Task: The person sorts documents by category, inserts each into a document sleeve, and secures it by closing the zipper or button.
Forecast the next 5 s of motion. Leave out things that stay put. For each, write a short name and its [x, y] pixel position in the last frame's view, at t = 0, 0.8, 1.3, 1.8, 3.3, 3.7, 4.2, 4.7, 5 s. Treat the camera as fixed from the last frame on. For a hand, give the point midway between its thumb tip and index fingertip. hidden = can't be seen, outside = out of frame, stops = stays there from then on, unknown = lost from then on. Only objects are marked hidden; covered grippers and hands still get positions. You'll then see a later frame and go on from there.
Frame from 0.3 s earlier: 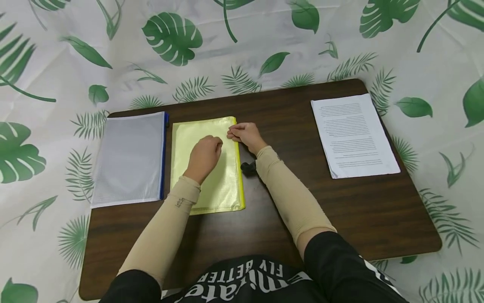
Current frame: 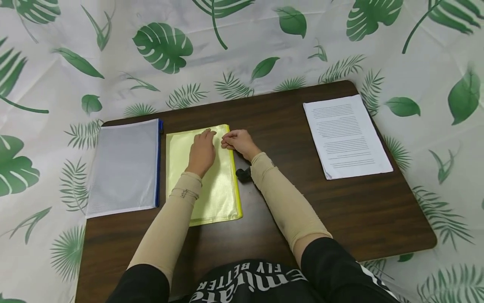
yellow zippered document sleeve: [203, 175] [204, 184] [203, 189] [204, 190] [203, 197] stops
left hand: [216, 137] [227, 132] [228, 134] [228, 135] [228, 142] stops
right hand: [225, 138] [227, 147] [227, 151] [227, 152] [230, 162] [230, 164] [230, 167] [230, 171] [230, 173]

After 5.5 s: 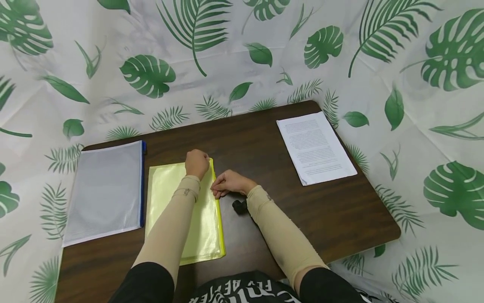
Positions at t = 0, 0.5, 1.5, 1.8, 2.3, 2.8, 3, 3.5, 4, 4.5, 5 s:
right hand: [214, 188] [214, 189] [215, 195] [215, 195] [216, 198] [216, 198] [216, 198] [216, 198] [216, 203] [216, 203] [217, 207]

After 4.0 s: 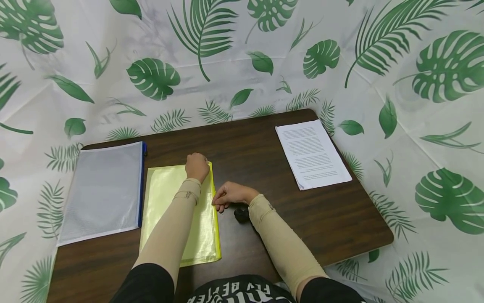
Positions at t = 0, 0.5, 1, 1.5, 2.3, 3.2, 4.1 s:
right hand: [215, 205] [215, 204] [217, 208] [216, 208] [217, 213] [218, 217] [220, 226]

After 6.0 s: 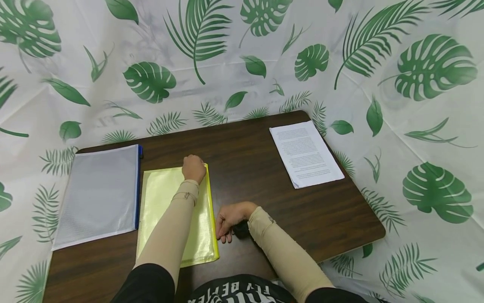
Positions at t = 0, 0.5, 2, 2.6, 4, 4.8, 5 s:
right hand: [221, 237] [221, 237] [222, 243] [224, 248] [227, 254] [229, 256] [231, 258]

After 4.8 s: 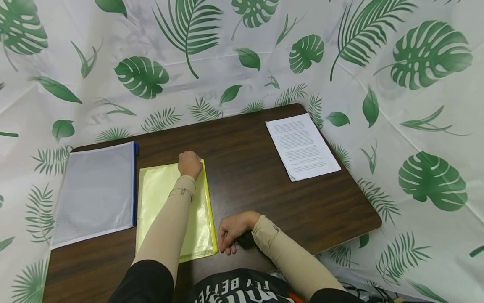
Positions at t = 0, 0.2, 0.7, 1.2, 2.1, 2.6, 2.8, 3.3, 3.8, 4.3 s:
right hand: [226, 250] [228, 253] [227, 253] [230, 257] [232, 260] [232, 259] [233, 261] [234, 259] [236, 262] [237, 265]

